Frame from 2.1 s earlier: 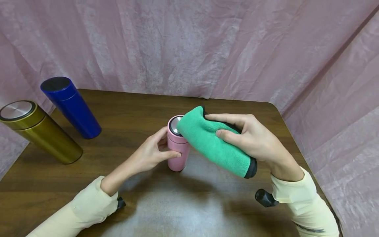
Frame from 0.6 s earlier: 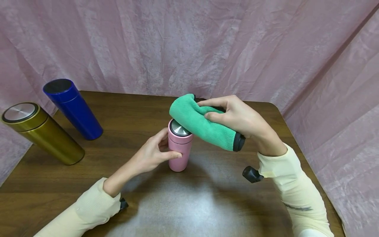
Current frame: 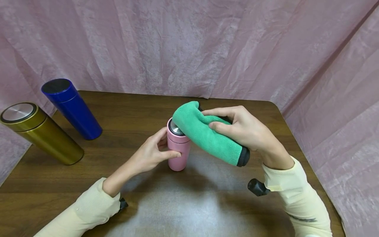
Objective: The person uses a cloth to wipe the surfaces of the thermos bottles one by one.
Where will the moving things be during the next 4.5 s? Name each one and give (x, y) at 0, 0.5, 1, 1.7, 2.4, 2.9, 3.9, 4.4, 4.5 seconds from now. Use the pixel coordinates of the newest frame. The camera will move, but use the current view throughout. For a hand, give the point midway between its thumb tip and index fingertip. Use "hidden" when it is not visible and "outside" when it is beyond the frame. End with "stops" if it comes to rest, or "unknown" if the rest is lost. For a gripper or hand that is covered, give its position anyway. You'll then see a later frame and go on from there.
pink thermos bottle: (178, 147) (177, 159) (179, 150) (179, 147) stops
green cloth with black edging: (210, 134) (205, 145) (190, 131) (200, 117) (209, 120) (202, 139) (198, 164) (203, 145) (204, 140)
right hand: (204, 120) (196, 128) (184, 117) (196, 105) (213, 110) (201, 135) (193, 152) (199, 134) (200, 131)

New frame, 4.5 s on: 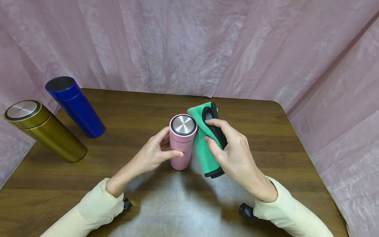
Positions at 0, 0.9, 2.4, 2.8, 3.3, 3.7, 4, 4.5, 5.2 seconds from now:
pink thermos bottle: (182, 145) (181, 145) (176, 132) (175, 132) (173, 131) (173, 131) (175, 132) stops
green cloth with black edging: (207, 140) (199, 150) (206, 126) (192, 126) (194, 147) (202, 172) (205, 170) (208, 145) (195, 125)
left hand: (181, 141) (181, 141) (175, 122) (174, 121) (172, 120) (172, 120) (173, 121) (178, 125) (177, 125)
right hand: (204, 131) (195, 150) (209, 121) (192, 122) (192, 143) (198, 164) (199, 162) (203, 134) (196, 119)

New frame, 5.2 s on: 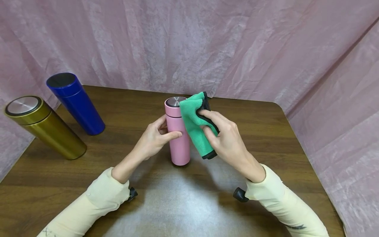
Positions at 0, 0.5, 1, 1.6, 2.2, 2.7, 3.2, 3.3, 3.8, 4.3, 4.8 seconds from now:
pink thermos bottle: (178, 133) (174, 131) (172, 130) (170, 129) (160, 115) (162, 114) (164, 113) (164, 113) (165, 117) (163, 118) (162, 117)
green cloth with black edging: (197, 125) (194, 147) (199, 168) (204, 172) (209, 148) (204, 143) (198, 159) (198, 160) (203, 148) (210, 138) (202, 149)
left hand: (179, 124) (174, 122) (170, 120) (167, 118) (151, 107) (151, 105) (152, 105) (153, 106) (154, 108) stops
right hand: (199, 118) (193, 141) (197, 162) (198, 166) (211, 142) (205, 136) (199, 150) (199, 151) (205, 143) (211, 131) (203, 142)

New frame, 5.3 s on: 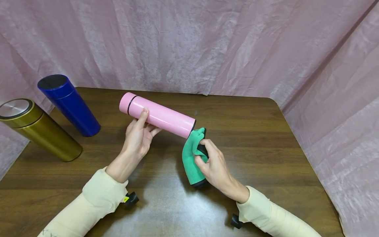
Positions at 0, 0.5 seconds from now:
green cloth with black edging: (194, 157) (201, 146)
right hand: (195, 151) (201, 139)

